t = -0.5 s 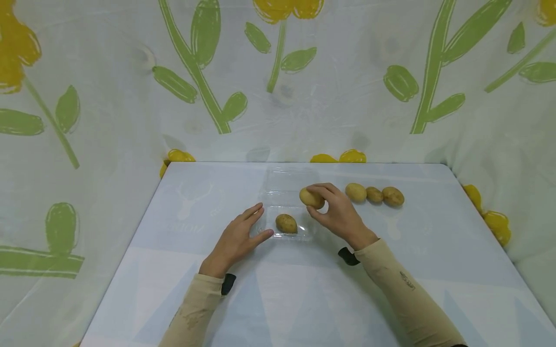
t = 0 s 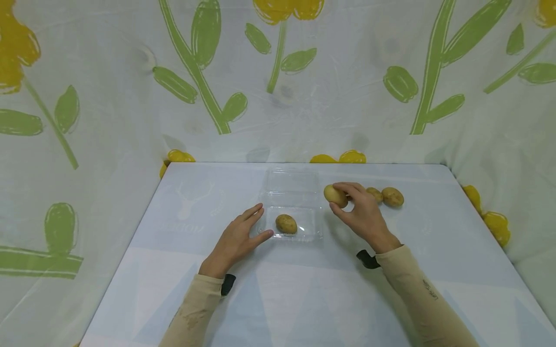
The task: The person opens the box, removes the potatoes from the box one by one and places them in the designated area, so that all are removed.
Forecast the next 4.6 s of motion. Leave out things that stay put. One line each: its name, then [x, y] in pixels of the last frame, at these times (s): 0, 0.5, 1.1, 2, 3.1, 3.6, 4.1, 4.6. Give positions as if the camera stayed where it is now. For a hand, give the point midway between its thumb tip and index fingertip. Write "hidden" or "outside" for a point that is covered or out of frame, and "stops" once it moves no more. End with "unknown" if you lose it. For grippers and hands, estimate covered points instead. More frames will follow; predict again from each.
pale yellow potato: [335, 196] [361, 197] [376, 201] [373, 207] stops
right hand: [331, 197] [356, 197] [374, 201] [371, 206] [365, 199] [342, 196] [312, 200] [285, 208]

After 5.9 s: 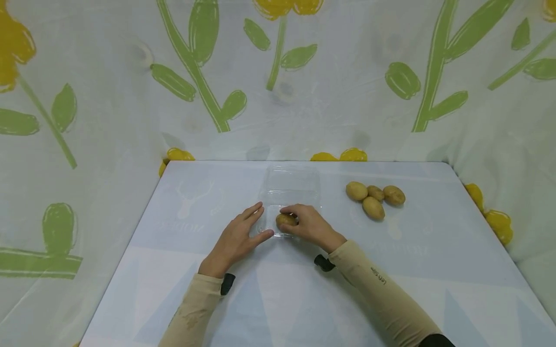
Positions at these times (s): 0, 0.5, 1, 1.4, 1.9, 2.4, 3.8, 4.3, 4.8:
brownish yellow potato: [287, 223] [288, 222] [288, 218] [294, 211] [314, 208] [338, 210] [380, 223] stops
right hand: [278, 221] [279, 220] [280, 217] [287, 210] [307, 208] [332, 210] [375, 220] [377, 224] [376, 225]

